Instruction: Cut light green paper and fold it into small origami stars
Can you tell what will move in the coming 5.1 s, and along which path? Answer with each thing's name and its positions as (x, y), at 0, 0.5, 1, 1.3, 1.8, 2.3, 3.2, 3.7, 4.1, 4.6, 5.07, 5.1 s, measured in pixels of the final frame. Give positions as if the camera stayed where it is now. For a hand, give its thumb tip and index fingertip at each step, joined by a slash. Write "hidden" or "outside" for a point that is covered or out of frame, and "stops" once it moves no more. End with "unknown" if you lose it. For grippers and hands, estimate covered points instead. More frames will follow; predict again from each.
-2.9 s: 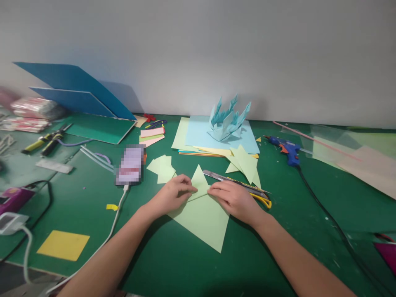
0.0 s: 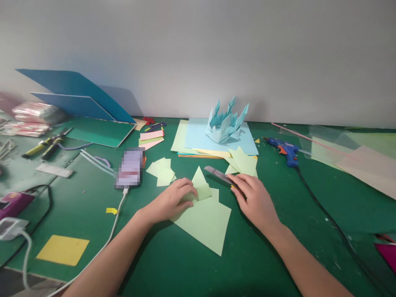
yellow utility knife: (235, 184) (242, 192) (242, 193) (244, 194) (241, 195) (236, 197) (230, 199) (226, 203) (221, 203) (232, 186) (240, 191) (240, 191)
left hand: (191, 202)/(197, 199) (193, 202)/(205, 196) (190, 195)/(204, 193) (190, 195)/(202, 193) (192, 194)/(195, 199) (191, 193)/(196, 197) (191, 194)/(196, 198) (190, 194)/(196, 197) (190, 193)/(196, 197) (194, 203)/(197, 195) (188, 194)/(195, 185) (187, 192)/(195, 185)
right hand: (233, 186)/(225, 176) (225, 194)/(214, 190) (229, 193)/(212, 193) (230, 194)/(214, 194) (227, 195)/(212, 195) (223, 198)/(209, 197) (219, 201)/(204, 200) (212, 204)/(200, 201) (208, 208)/(197, 204) (232, 189)/(218, 182) (216, 193)/(209, 182) (214, 195)/(208, 182)

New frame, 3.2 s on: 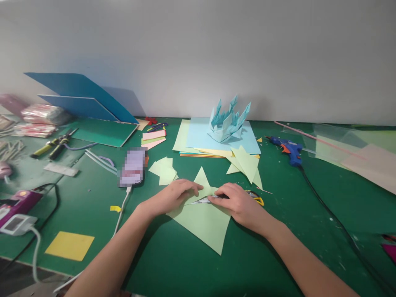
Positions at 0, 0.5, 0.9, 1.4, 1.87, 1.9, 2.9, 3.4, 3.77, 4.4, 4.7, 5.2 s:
yellow utility knife: (231, 198) (227, 201) (223, 201) (233, 185) (241, 190) (241, 190) (241, 190) (236, 188) (242, 189) stops
folded light green paper: (202, 182) (202, 183) (201, 182) (200, 183) (199, 182) (199, 183) (162, 165) (162, 172) stops
light green paper offcut: hidden hidden hidden hidden (200, 197) (200, 197) (244, 161) (251, 162) stops
light green paper sheet: (206, 222) (206, 222) (206, 222) (206, 222) (206, 218) (206, 218) (205, 219) (205, 219) (212, 216) (211, 210) stops
light green paper sheet: (212, 194) (212, 194) (212, 194) (212, 194) (212, 194) (212, 194) (212, 194) (212, 194) (187, 209) (184, 218) stops
left hand: (192, 193)/(198, 197) (192, 193)/(198, 196) (191, 192)/(198, 196) (195, 202)/(199, 194) (189, 193)/(197, 184) (188, 191)/(196, 184) (166, 168)/(162, 154) (182, 179)/(185, 172) (201, 216)/(208, 194) (194, 192)/(195, 174) (194, 186)/(191, 181) (197, 186)/(192, 180)
right hand: (220, 199)/(206, 199) (213, 203)/(202, 200) (209, 206)/(198, 202) (233, 187)/(219, 181) (217, 192)/(211, 180) (216, 194)/(209, 180) (260, 171)/(251, 170) (226, 190)/(218, 185) (216, 197)/(210, 188) (219, 193)/(211, 182) (216, 193)/(211, 181) (218, 185)/(213, 181)

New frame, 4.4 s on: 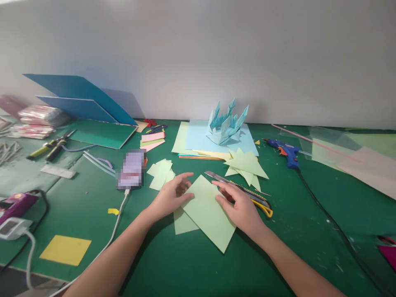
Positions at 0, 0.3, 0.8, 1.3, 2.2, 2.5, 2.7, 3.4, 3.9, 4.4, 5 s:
light green paper sheet: (210, 212) (209, 213) (212, 212) (204, 213) (204, 211) (201, 214) (204, 211) (210, 214) (212, 210) stops
left hand: (193, 194)/(194, 176) (193, 188)/(190, 183) (196, 189)/(192, 182) (193, 183)/(185, 185) (199, 191)/(199, 197) (196, 185)/(194, 193) (198, 188)/(194, 195) (204, 197)/(197, 191) (206, 202)/(200, 194) (207, 209)/(203, 195) (206, 206)/(196, 198)
right hand: (218, 195)/(210, 184) (215, 195)/(211, 183) (217, 187)/(212, 183) (211, 202)/(197, 197) (216, 204)/(199, 197) (203, 212)/(192, 206) (209, 203)/(201, 191) (203, 203)/(214, 208) (206, 194)/(207, 195) stops

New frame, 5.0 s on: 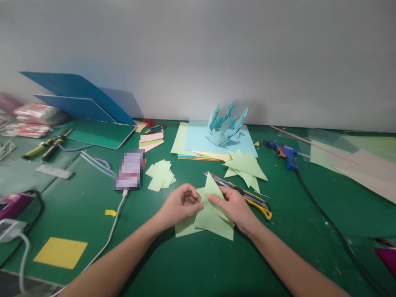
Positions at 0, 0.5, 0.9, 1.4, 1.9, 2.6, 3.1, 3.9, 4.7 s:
light green paper sheet: (213, 212) (213, 212) (216, 217) (215, 223) (210, 227) (207, 230) (202, 210) (197, 211) (200, 210)
left hand: (205, 208)/(195, 199) (205, 209)/(195, 202) (204, 209)/(209, 209) (199, 217)/(212, 212) (205, 211)/(209, 212) (199, 215)/(213, 210) (192, 198)/(199, 186) (192, 200)/(199, 188) (193, 195)/(199, 187)
right hand: (206, 195)/(205, 195) (207, 194)/(206, 193) (208, 192)/(208, 196) (207, 190)/(211, 197) (204, 189)/(209, 197) (207, 187)/(202, 188) (203, 197)/(196, 188) (199, 203)/(192, 197) (211, 206)/(209, 212)

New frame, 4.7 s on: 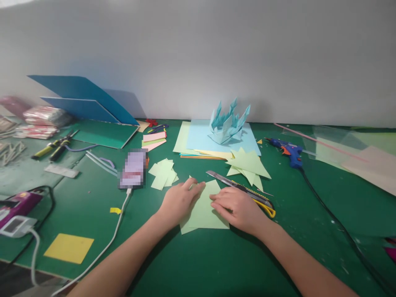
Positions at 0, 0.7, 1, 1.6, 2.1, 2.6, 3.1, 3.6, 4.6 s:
light green paper sheet: (203, 208) (202, 207) (202, 207) (200, 205) (196, 194) (211, 183) (204, 208) (201, 201) (203, 190)
left hand: (196, 193)/(201, 185) (195, 188)/(196, 189) (195, 188)/(198, 187) (192, 188)/(191, 190) (180, 175)/(179, 179) (189, 177)/(188, 175) (186, 182)/(195, 184) (200, 194)/(205, 189) (208, 218)/(198, 204)
right hand: (213, 204)/(211, 210) (211, 205)/(208, 210) (211, 205)/(208, 211) (211, 205)/(207, 209) (214, 201)/(213, 211) (214, 193)/(223, 169) (221, 198)/(207, 203) (220, 198)/(204, 199) (210, 198)/(207, 202)

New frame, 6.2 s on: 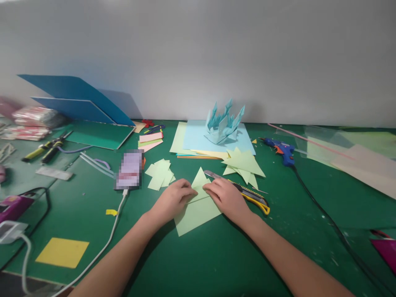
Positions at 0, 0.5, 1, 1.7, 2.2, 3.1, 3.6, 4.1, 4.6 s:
yellow utility knife: (242, 191) (242, 191) (242, 191) (242, 191) (242, 191) (242, 191) (242, 191) (234, 187) (242, 192)
left hand: (190, 192)/(199, 197) (187, 192)/(197, 196) (189, 194)/(198, 196) (188, 194)/(198, 195) (189, 194)/(198, 196) (190, 194)/(198, 196) (193, 200)/(198, 197) stops
right hand: (206, 188)/(203, 191) (206, 188)/(203, 191) (212, 194)/(210, 199) (211, 197)/(208, 201) (197, 208)/(193, 206) (216, 200)/(213, 203) (218, 198)/(215, 201) (230, 187)/(222, 181) (228, 192)/(216, 189)

